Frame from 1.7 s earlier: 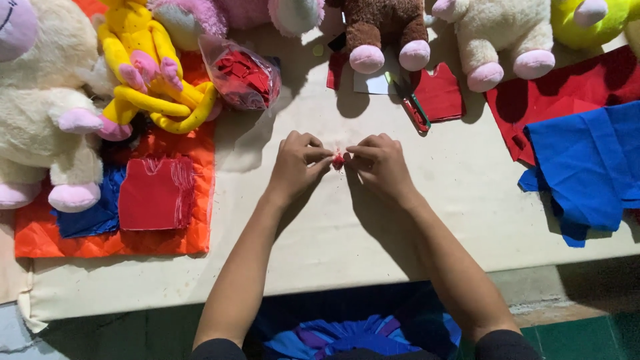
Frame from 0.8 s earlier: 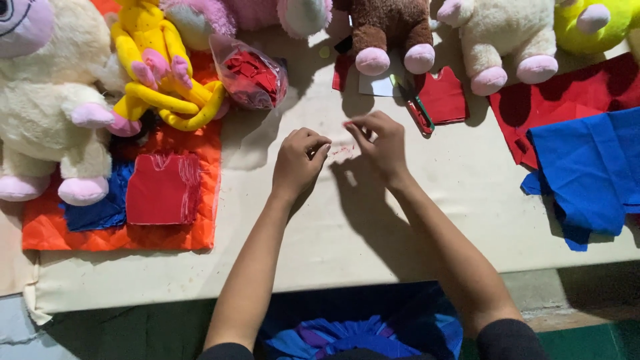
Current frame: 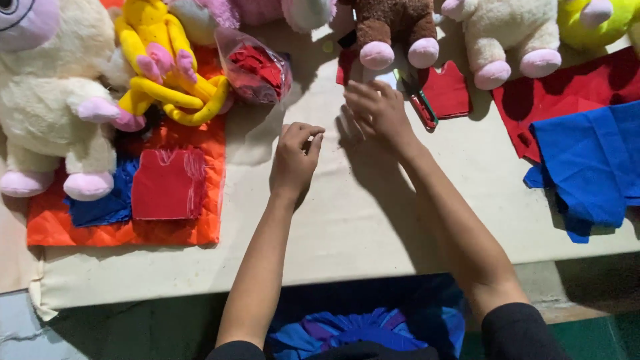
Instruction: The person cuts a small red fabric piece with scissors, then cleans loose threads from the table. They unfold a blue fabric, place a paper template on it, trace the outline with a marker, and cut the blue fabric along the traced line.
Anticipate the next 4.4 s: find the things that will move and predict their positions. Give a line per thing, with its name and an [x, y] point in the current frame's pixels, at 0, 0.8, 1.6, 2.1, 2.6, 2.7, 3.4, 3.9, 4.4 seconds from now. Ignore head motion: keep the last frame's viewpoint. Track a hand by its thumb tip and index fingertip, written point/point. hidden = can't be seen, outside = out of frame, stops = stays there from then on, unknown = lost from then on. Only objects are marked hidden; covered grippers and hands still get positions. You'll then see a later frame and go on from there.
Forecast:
left hand: [318, 134]/[324, 130] [348, 155]/[328, 129] [350, 165]/[350, 156] [336, 150]/[334, 134] [354, 175]/[329, 148] [355, 179]/[335, 148] [332, 146]/[325, 133] [328, 137]/[326, 137] [324, 133]/[323, 135]
right hand: [354, 112]/[342, 95] [353, 170]/[362, 137] [366, 168]/[355, 148] [355, 187]/[342, 169] [357, 181]/[355, 142] [353, 186]/[347, 149] [351, 175]/[347, 144] [341, 151]/[342, 147] [345, 104]/[345, 103]

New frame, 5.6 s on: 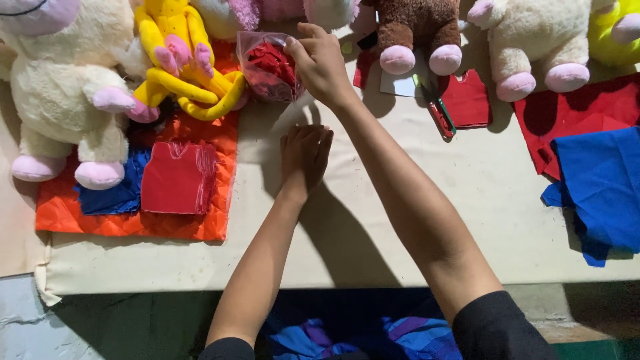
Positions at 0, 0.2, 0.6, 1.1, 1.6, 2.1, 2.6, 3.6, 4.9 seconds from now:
large blue fabric: [602, 188] [602, 188] [602, 188] [602, 188] [602, 188] [602, 188] [626, 178] [373, 150] [348, 145]
left hand: [327, 134]/[329, 132] [328, 132]/[324, 129] [362, 156]/[356, 135] [378, 172]/[365, 139] [389, 142]/[384, 149] [403, 156]/[400, 161] [399, 158]/[397, 161] [337, 118]/[334, 117] [348, 147]/[340, 129]
right hand: [289, 39]/[283, 57] [306, 53]/[302, 52] [404, 158]/[401, 142] [408, 163]/[411, 147] [404, 167]/[408, 150] [547, 156]/[568, 147] [595, 180]/[609, 167] [426, 139]/[420, 114] [504, 105]/[497, 103]

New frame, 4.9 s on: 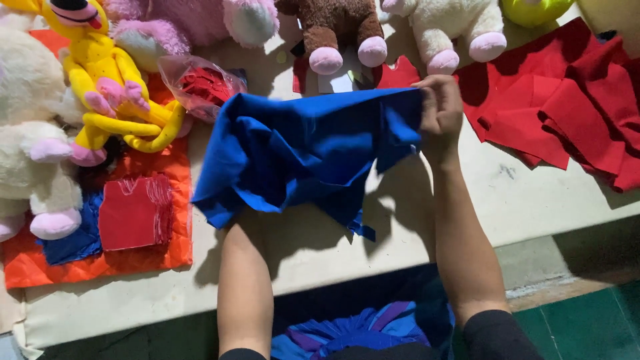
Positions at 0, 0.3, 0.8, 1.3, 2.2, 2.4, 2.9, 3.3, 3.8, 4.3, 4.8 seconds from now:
large blue fabric: [305, 150] [326, 146] [390, 80] [386, 111] [353, 143] [346, 166] [354, 171] [355, 175] [349, 174] [353, 172] [358, 192]
left hand: [292, 152]/[287, 137] [297, 163]/[293, 127] [233, 83]/[236, 72] [201, 82]/[205, 75] [259, 173]/[247, 145] [251, 195]/[241, 167] [248, 197]/[234, 171] [284, 214]/[242, 180] [272, 205]/[229, 182] [305, 239]/[312, 241] [309, 285]/[313, 242]
right hand: [426, 88]/[420, 87] [463, 76]/[462, 76] outside [578, 0]/outside [434, 139]/[427, 139] [453, 150]/[449, 148] [463, 168]/[485, 142] [423, 207]/[440, 173] [416, 192]/[432, 162] [389, 227]/[396, 200] [409, 234]/[392, 240]

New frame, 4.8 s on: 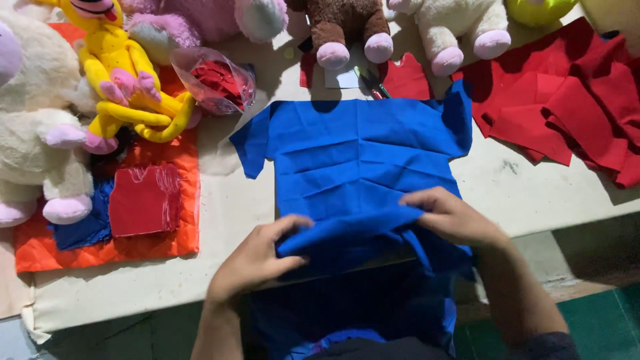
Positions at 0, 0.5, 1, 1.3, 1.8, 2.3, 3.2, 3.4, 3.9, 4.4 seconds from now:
large blue fabric: [360, 180] [353, 229] [352, 213] [355, 197] [354, 201] [354, 193] [352, 267] [334, 209] [334, 206] [328, 207]
left hand: [311, 269]/[315, 228] [245, 246]/[284, 210] [252, 148]/[250, 144] [331, 173]/[316, 140] [284, 144]/[266, 132] [270, 145]/[250, 133] [289, 221]/[294, 203] [245, 141]/[230, 123] [348, 175]/[323, 135] [328, 174]/[296, 135]
right hand: [410, 221]/[394, 227] [419, 223]/[407, 223] [423, 137]/[422, 127] [405, 128]/[413, 114] [434, 133]/[457, 120] [430, 92]/[438, 86] [429, 195]/[418, 189] [404, 113]/[408, 99] [416, 100]/[423, 92] [417, 95]/[423, 78]

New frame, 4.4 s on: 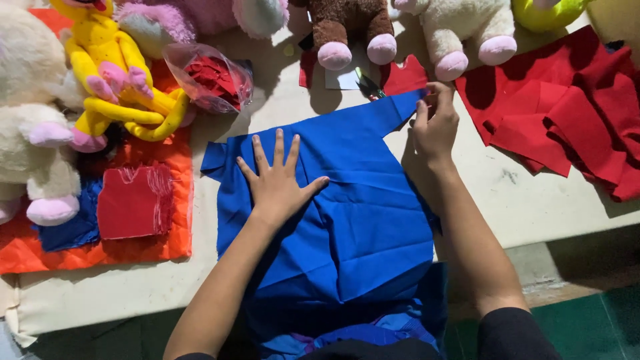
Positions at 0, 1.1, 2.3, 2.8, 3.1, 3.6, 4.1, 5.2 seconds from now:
red and green thread snips: [371, 89] [383, 102] [365, 121] [378, 93] [385, 77] hidden hidden [433, 109]
white paper template: [343, 78] [343, 78] [343, 78] [343, 78] [343, 78] [336, 79] [342, 116] [334, 137]
small yellow tailor's chalk: [359, 72] [359, 72] [359, 72] [359, 72] [359, 72] [355, 84] [349, 99] [359, 108]
left hand: [326, 182]/[294, 140] [366, 159]/[325, 119] [368, 155]/[335, 113] [364, 158]/[331, 113] [368, 156]/[332, 114] [368, 159]/[330, 114] [317, 127]/[313, 107] [344, 158]/[336, 131]
right hand: [419, 103]/[426, 86] [385, 122]/[392, 113] [378, 141]/[379, 147] [368, 127]/[370, 130] [393, 105]/[412, 98] [350, 92]/[353, 90] [357, 144]/[348, 132] [357, 108]/[363, 104]

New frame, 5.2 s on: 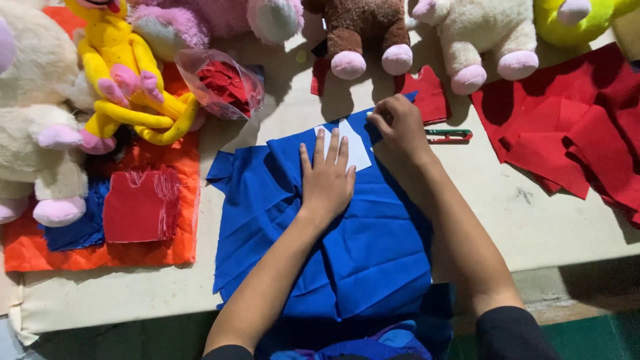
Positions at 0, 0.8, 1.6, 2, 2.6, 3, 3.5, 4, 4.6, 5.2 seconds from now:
small yellow tailor's chalk: [371, 116] [410, 93] hidden hidden hidden hidden hidden hidden hidden hidden
small stack of red vest-shaped fabric cutouts: [425, 95] [425, 95] [425, 95] [425, 95] [425, 95] [425, 95] [423, 96] [426, 88] stops
left hand: [354, 167]/[347, 138] [352, 168]/[356, 141] [368, 159]/[357, 139] [369, 159]/[347, 129] [367, 159]/[344, 130] [366, 159]/[344, 130] [366, 160]/[343, 130] [366, 160]/[343, 130] [366, 159]/[344, 130] [368, 177]/[354, 146]
right hand: [369, 116]/[376, 112] [417, 87]/[414, 90] [467, 94]/[455, 93] [455, 102]/[465, 109] [448, 113]/[456, 108] [445, 106]/[451, 97] [399, 126]/[428, 100] [404, 112]/[423, 94] [401, 109]/[421, 91] [375, 118]/[376, 108]

